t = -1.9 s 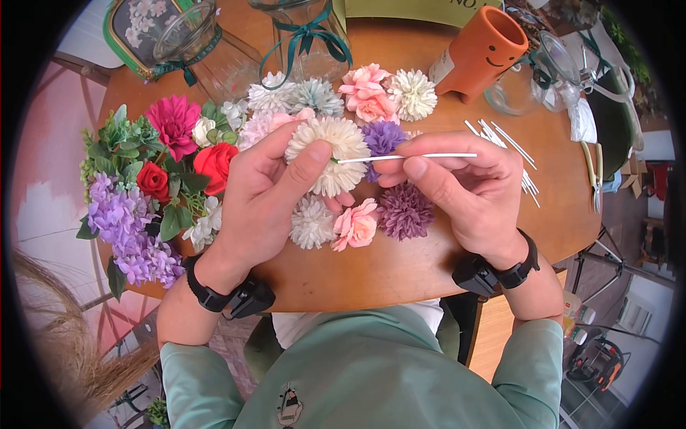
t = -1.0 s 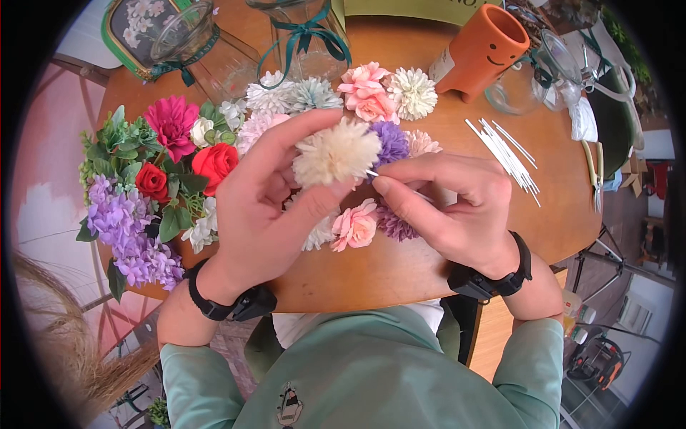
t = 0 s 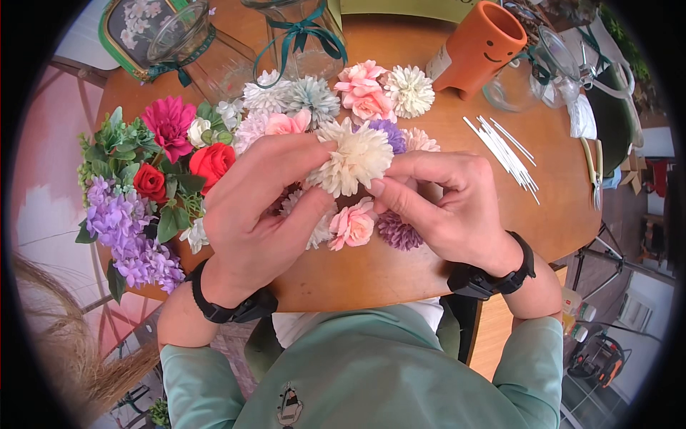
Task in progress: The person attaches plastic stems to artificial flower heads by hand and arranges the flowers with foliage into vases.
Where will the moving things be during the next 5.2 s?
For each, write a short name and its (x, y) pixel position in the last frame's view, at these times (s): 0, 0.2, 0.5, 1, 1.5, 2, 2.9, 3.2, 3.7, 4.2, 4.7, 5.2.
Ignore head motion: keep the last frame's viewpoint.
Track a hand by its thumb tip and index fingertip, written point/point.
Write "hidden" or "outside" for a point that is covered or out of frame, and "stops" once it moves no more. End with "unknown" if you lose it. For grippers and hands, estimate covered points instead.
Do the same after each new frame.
cream pompom flower head: (354, 157) (356, 161) (358, 167) (486, 148) (473, 142) stops
white plastic stem: hidden hidden hidden (524, 179) (503, 171) stops
violet pompom flower head: (386, 138) (386, 138) (386, 138) (386, 138) (386, 138) (367, 147) (320, 139) stops
white plastic stem: hidden hidden hidden hidden hidden (528, 142) (471, 120) (385, 168) (389, 172) (391, 172) (398, 151) (399, 127)
left hand: (316, 185)/(325, 149) (315, 189)/(323, 163) (321, 193)/(328, 163) (328, 178)/(334, 129) (328, 182)/(337, 138) (362, 210)/(369, 168) (315, 158)/(306, 111) (314, 161)/(305, 112) stops
right hand: (377, 186)/(371, 185) (378, 190)/(371, 192) (386, 192)/(381, 193) (505, 166)/(504, 166) (512, 148)/(520, 141) (523, 138)/(526, 138) (465, 132)/(467, 123) (379, 178)/(372, 168) (379, 178)/(374, 168) (378, 178)/(372, 164) (386, 173)/(382, 154) (431, 111)/(401, 112)

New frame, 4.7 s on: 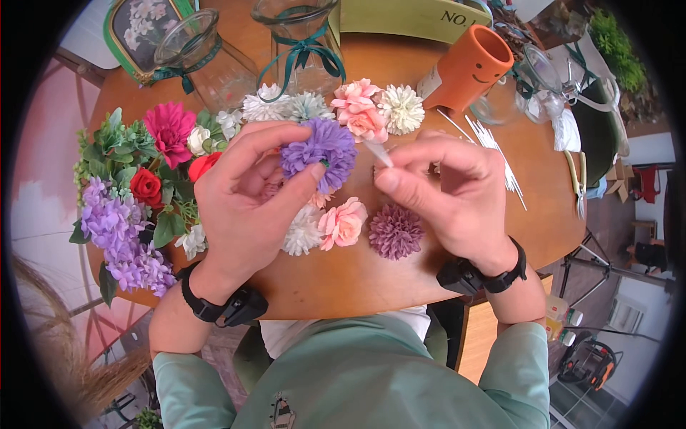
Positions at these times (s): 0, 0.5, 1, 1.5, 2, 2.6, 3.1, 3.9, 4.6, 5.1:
violet pompom flower head: (319, 156) (317, 158) (318, 160) (320, 158) (316, 159) (316, 160) (315, 160) (339, 173) (349, 185) (475, 211)
white plastic stem: (392, 166) (394, 144) (391, 143) (387, 144) (396, 149) (396, 156) (383, 176) (374, 225) (388, 238) (444, 222)
left hand: (311, 172)/(305, 131) (314, 175)/(308, 131) (315, 177)/(308, 131) (313, 174)/(305, 132) (312, 179)/(306, 133) (315, 174)/(307, 133) (310, 175)/(304, 138) (319, 195)/(320, 155) (318, 201)/(327, 177) (318, 185)/(318, 136)
right hand: (381, 186)/(377, 169) (423, 130)/(395, 130) (419, 133)/(392, 130) (413, 138)/(390, 133) (418, 146)/(394, 135) (411, 163)/(394, 143) (389, 181)/(381, 167) (361, 203)/(359, 204) (367, 212)/(359, 211) (493, 216)/(492, 207)

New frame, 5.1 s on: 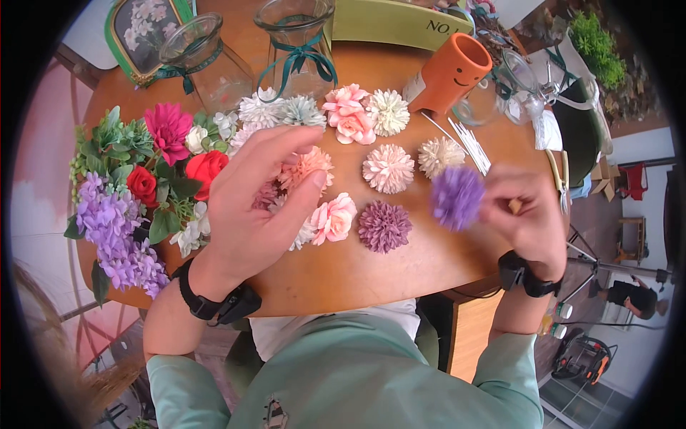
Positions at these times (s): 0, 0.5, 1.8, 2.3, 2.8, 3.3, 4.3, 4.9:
violet pompom flower head: (458, 197) (440, 193) stops
white plastic stem: (429, 216) (471, 208) stops
pale pink pompom flower head: (388, 168) (388, 168) (388, 168) (373, 158) (333, 153) (329, 147) (339, 152) (343, 156)
white plastic stem: hidden hidden (411, 116) (430, 109) (408, 154) (365, 192) (374, 204) hidden
left hand: (313, 178)/(315, 132) (316, 182)/(321, 143) (382, 232)/(382, 173) (368, 223)/(364, 168) (317, 162)/(311, 136) (306, 150)/(302, 131) (314, 179)/(317, 160) (315, 180)/(317, 154)
right hand: (476, 207)/(475, 199) (479, 147)/(475, 140) (434, 137)/(429, 138) (433, 125)/(426, 117) (406, 150)/(407, 147) (370, 206)/(364, 202) (368, 195)/(357, 202) (370, 185)/(361, 176)

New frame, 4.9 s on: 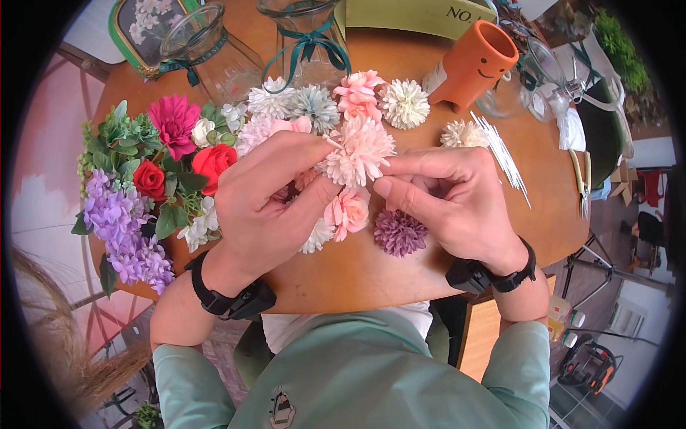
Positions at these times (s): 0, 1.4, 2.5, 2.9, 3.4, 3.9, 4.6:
pale pink pompom flower head: (357, 151) (458, 165) (444, 168) stops
mauve pompom flower head: (400, 231) (392, 225) (381, 221) (382, 214) (379, 187) (330, 143) (303, 145)
white plastic stem: hidden hidden hidden (515, 159) (519, 137) (407, 186) (379, 194)
left hand: (326, 177)/(328, 149) (370, 254)/(402, 238) (359, 237)/(387, 227) (354, 229)/(384, 218) (352, 211)/(376, 178) (333, 172)/(331, 113) (275, 123)/(330, 124)
right hand: (385, 185)/(376, 174) (486, 182)/(482, 172) (507, 162)/(514, 156) (516, 162)/(518, 157) (523, 150)/(517, 143) (410, 198)/(396, 193) (379, 201)/(368, 192)

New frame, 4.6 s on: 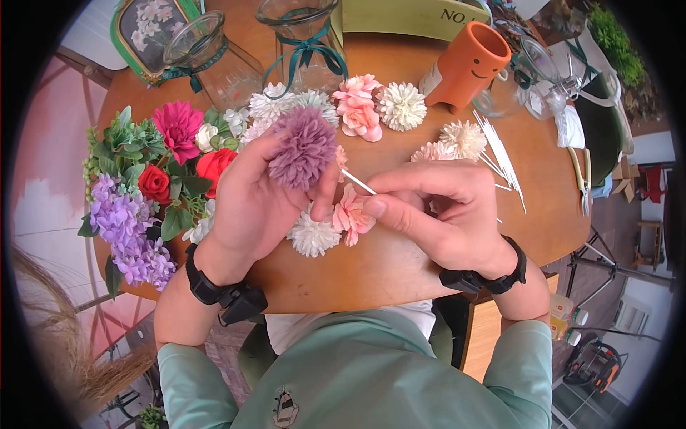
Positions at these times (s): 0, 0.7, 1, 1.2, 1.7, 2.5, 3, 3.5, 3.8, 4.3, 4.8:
mauve pompom flower head: (302, 148) (333, 171) (341, 152) (338, 152) (340, 161) (347, 159) (343, 157) (341, 154) (345, 158) (350, 164) (356, 168)
white plastic stem: (375, 194) (376, 190) (378, 177) (384, 176) (366, 186) (378, 183) (379, 181) (376, 182) (373, 181) hidden hidden
left hand: (275, 128)/(327, 127) (310, 142)/(332, 135) (340, 171)/(331, 117) (335, 176)/(323, 123) (330, 175)/(326, 135) (333, 176)/(341, 136) (328, 172)/(336, 138) (321, 174)/(337, 144) (323, 188)/(340, 156) (336, 188)/(350, 167) (332, 194)/(349, 176)
right hand: (375, 200)/(365, 192) (375, 201)/(367, 193) (378, 182)/(370, 179) (377, 183)/(370, 178) (368, 192)/(362, 188) (380, 195)/(378, 187) (384, 194)/(380, 189) (385, 194)/(382, 196) (382, 192)/(378, 192) (375, 193)/(370, 186) (370, 192)/(363, 193)

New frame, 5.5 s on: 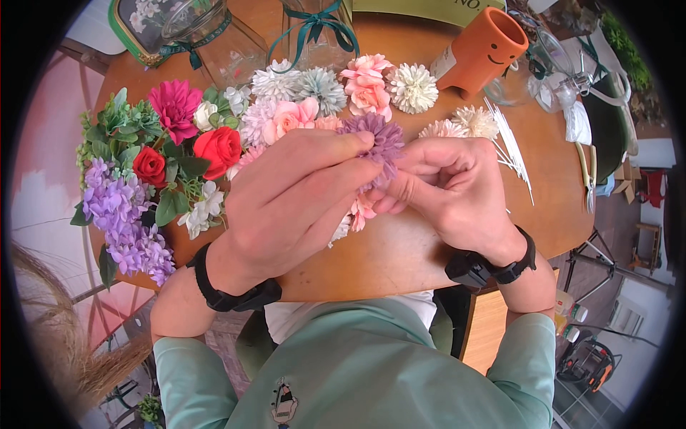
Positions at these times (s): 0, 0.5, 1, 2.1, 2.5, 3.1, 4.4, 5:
mauve pompom flower head: (371, 148) (410, 132) (415, 201) (423, 184) stops
pink rose head: (362, 209) (362, 209) (368, 194) (363, 152) (364, 148) (353, 125) stops
white plastic stem: hidden hidden hidden hidden (520, 155) (474, 137) (400, 166) (405, 168)
left hand: (344, 176)/(367, 162) (345, 172)/(369, 136) (342, 205)/(366, 184) (346, 174)/(348, 161) (347, 170)/(347, 158) (346, 137)/(341, 126) (324, 114)/(335, 120) (328, 125)/(336, 122)
right hand: (385, 175)/(378, 180) (431, 156)/(424, 146) (451, 217)/(460, 213) (520, 148)/(525, 148) (520, 150)/(526, 150) (480, 143)/(479, 136) (408, 177)/(405, 169) (415, 181)/(412, 176)

